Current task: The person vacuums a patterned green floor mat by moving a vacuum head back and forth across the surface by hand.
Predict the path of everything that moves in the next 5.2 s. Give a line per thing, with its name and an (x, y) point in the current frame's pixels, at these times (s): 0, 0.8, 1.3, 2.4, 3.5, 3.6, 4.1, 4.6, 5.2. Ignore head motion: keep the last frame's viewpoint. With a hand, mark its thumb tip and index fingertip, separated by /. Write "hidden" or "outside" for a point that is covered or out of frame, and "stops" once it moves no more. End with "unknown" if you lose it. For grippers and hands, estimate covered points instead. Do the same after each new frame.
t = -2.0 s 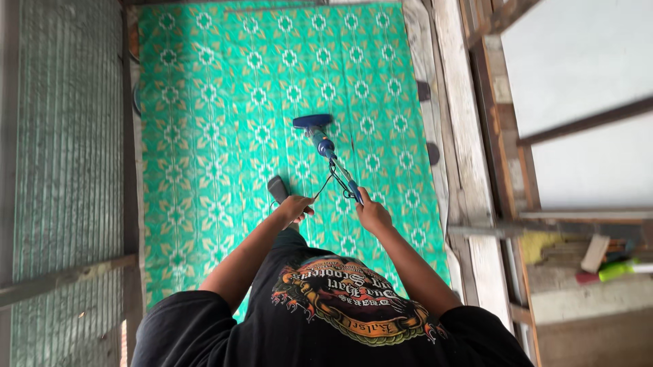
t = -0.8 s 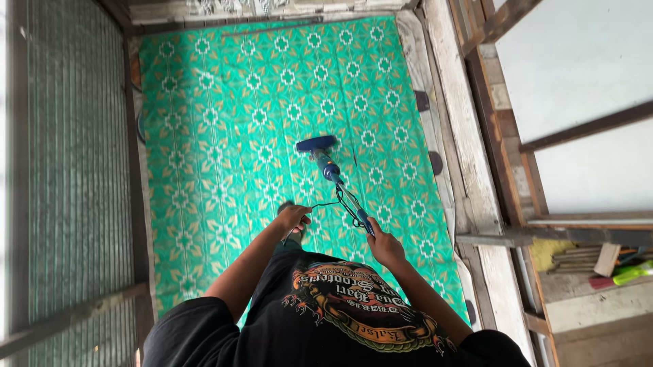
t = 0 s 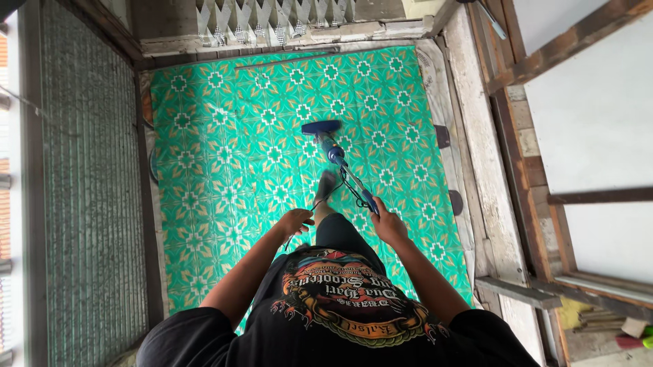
blue stick vacuum cleaner: (335, 154) (331, 102) (332, 110) (345, 221) (350, 207) (349, 197) (360, 153) (365, 131) (362, 99)
black power cord: (329, 195) (330, 141) (329, 146) (334, 258) (333, 246) (333, 236) (344, 192) (351, 165) (350, 138)
left hand: (311, 212)/(313, 214) (317, 154)/(319, 160) (315, 156)/(317, 162) (317, 263)/(317, 268) (319, 265)/(319, 268) (320, 256)/(319, 261) (334, 210)/(332, 216) (338, 183)/(337, 190) (339, 159)/(338, 165)
right hand: (372, 214)/(376, 196) (369, 159)/(372, 142) (368, 163)/(372, 147) (379, 304)/(385, 284) (363, 277)/(372, 259) (364, 263)/(372, 245) (379, 206)/(386, 192) (389, 185)/(395, 171) (383, 149)/(389, 135)

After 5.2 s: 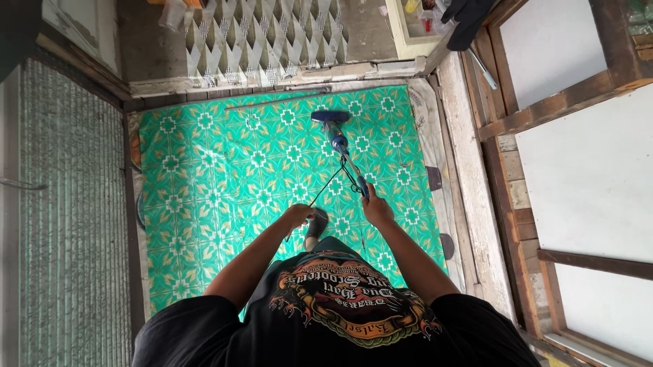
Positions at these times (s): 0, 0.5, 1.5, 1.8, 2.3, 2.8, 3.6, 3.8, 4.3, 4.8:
blue stick vacuum cleaner: (340, 144) (340, 187) (341, 263) (340, 288) (335, 268) (337, 225) (342, 182) (342, 172) (344, 172) (346, 192)
black power cord: (326, 186) (328, 228) (328, 305) (334, 327) (329, 308) (327, 263) (328, 224) (331, 217) (334, 215) (334, 233)
left hand: (315, 208)/(314, 214) (314, 250)/(314, 255) (310, 314)/(306, 322) (319, 325)/(322, 326) (315, 310)/(314, 315) (309, 278)/(309, 280) (313, 247)/(314, 249) (318, 237)/(319, 239) (321, 234)/(321, 236) (319, 252)/(320, 254)
right hand: (363, 197)/(369, 182) (365, 246)/(373, 227) (365, 348)/(373, 326) outside/(376, 356) (364, 359)/(372, 336) (370, 299)/(376, 279) (372, 241)/(378, 222) (373, 231)/(378, 212) (376, 231)/(380, 212) (377, 252)/(382, 232)

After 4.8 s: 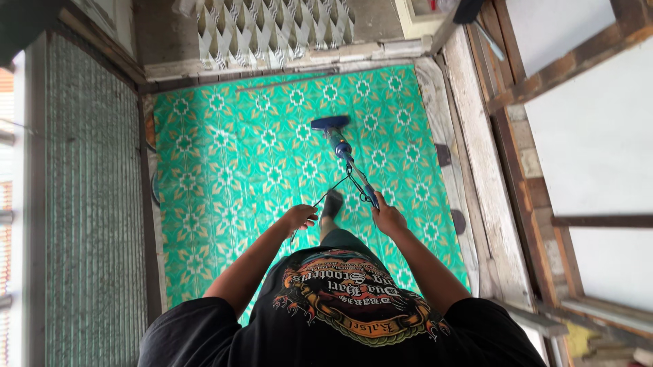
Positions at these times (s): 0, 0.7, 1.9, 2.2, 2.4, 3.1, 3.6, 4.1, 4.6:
blue stick vacuum cleaner: (343, 150) (337, 191) (341, 206) (344, 182) (347, 164) (340, 126) (340, 123) (353, 158) (361, 197)
black power cord: (331, 191) (321, 229) (334, 239) (335, 215) (335, 199) (338, 173) (339, 163) (351, 194) (351, 237)
left hand: (316, 208)/(317, 212) (302, 242)/(304, 245) (315, 240)/(320, 243) (319, 223)/(320, 227) (319, 212)/(320, 217) (328, 198)/(329, 203) (328, 185)/(330, 189) (336, 211)/(337, 217) (331, 251)/(334, 254)
right hand: (373, 208)/(378, 191) (365, 256)/(372, 237) (372, 285)/(378, 265) (377, 250)/(383, 231) (377, 226)/(383, 209) (373, 177)/(376, 160) (387, 166)/(386, 150) (405, 205)/(406, 187) (408, 263)/(411, 244)

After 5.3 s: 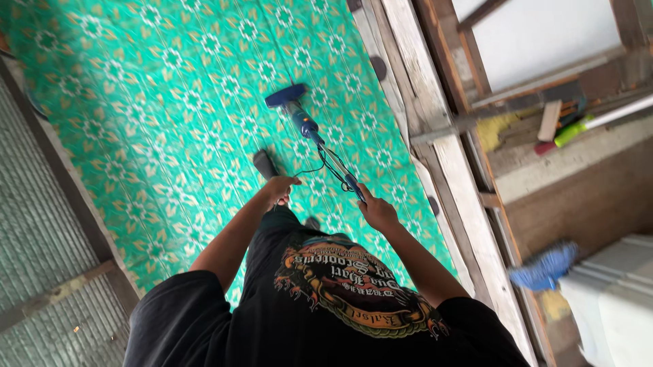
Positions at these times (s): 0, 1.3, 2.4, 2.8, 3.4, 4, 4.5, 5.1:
blue stick vacuum cleaner: (308, 128) (306, 81) outside outside (295, 45) (311, 103) (334, 148) (320, 110)
black power cord: (309, 171) (300, 123) (274, 47) (270, 49) (294, 92) (313, 142) (343, 172) (329, 140)
left hand: (296, 179)/(300, 184) (285, 140)/(286, 149) (269, 75)/(271, 83) (258, 75)/(260, 84) (279, 110)/(281, 121) (297, 150)/(302, 153) (331, 176)/(337, 179) (311, 148)/(317, 151)
right hand: (359, 203)/(362, 183) (353, 139)/(355, 121) (311, 46)/(312, 23) (320, 54)/(317, 26) (349, 108)/(347, 80) (358, 177)/(357, 150) (393, 226)/(388, 198) (383, 177)/(376, 151)

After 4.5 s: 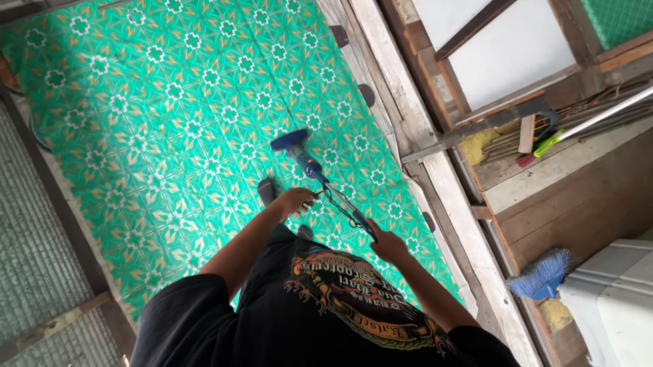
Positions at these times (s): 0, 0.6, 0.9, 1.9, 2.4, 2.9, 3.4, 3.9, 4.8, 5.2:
blue stick vacuum cleaner: (312, 168) (297, 132) (289, 114) (259, 52) (260, 59) (284, 88) (290, 118) (305, 149) (293, 103) (284, 69)
black power cord: (321, 192) (306, 160) (295, 142) (267, 92) (269, 92) (286, 126) (289, 150) (303, 180) (301, 135) (288, 115)
left hand: (310, 196)/(316, 199) (289, 168)/(295, 172) (279, 153)/(285, 155) (256, 112)/(261, 111) (259, 114)/(263, 114) (274, 142)/(277, 145) (272, 161)/(275, 163) (284, 180)/(288, 183) (286, 150)/(290, 153) (283, 141)/(285, 145)
right hand: (374, 244)/(368, 216) (362, 195)/(354, 170) (352, 173)/(345, 149) (315, 106)/(307, 82) (323, 104)/(314, 81) (339, 144)/(334, 118) (345, 176)/(340, 152) (360, 216)/(355, 189) (348, 159)/(343, 135) (329, 122)/(326, 99)

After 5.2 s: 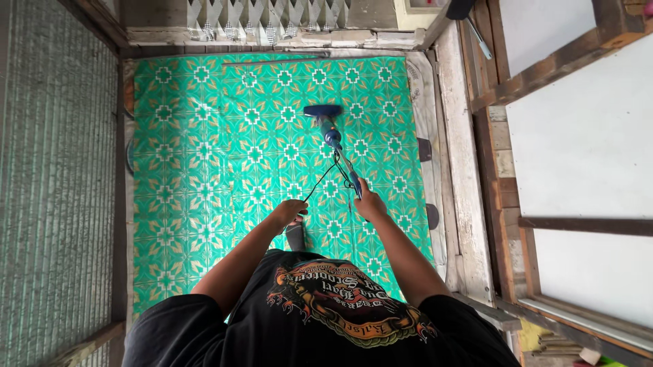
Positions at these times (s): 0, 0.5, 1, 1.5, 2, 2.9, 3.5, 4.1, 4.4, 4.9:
blue stick vacuum cleaner: (332, 137) (329, 151) (323, 178) (315, 207) (324, 169) (326, 157) (318, 197) (321, 177) (329, 148) (332, 140)
black power cord: (319, 180) (320, 190) (319, 217) (317, 234) (320, 207) (321, 194) (322, 232) (321, 214) (323, 186) (323, 176)
left hand: (305, 204)/(307, 206) (301, 203)/(304, 206) (303, 214)/(307, 219) (306, 224)/(308, 231) (304, 210)/(307, 215) (306, 199)/(310, 203) (311, 227)/(316, 233) (308, 214)/(313, 218) (311, 197)/(312, 202) (309, 190)/(310, 193)
right hand: (357, 200)/(362, 177) (358, 220)/(362, 194) (355, 257)/(360, 228) (347, 280)/(355, 259) (356, 235)/(363, 218) (354, 219)/(361, 203) (351, 275)/(359, 255) (349, 252)/(358, 234) (356, 211)/(363, 195) (360, 196)/(367, 180)

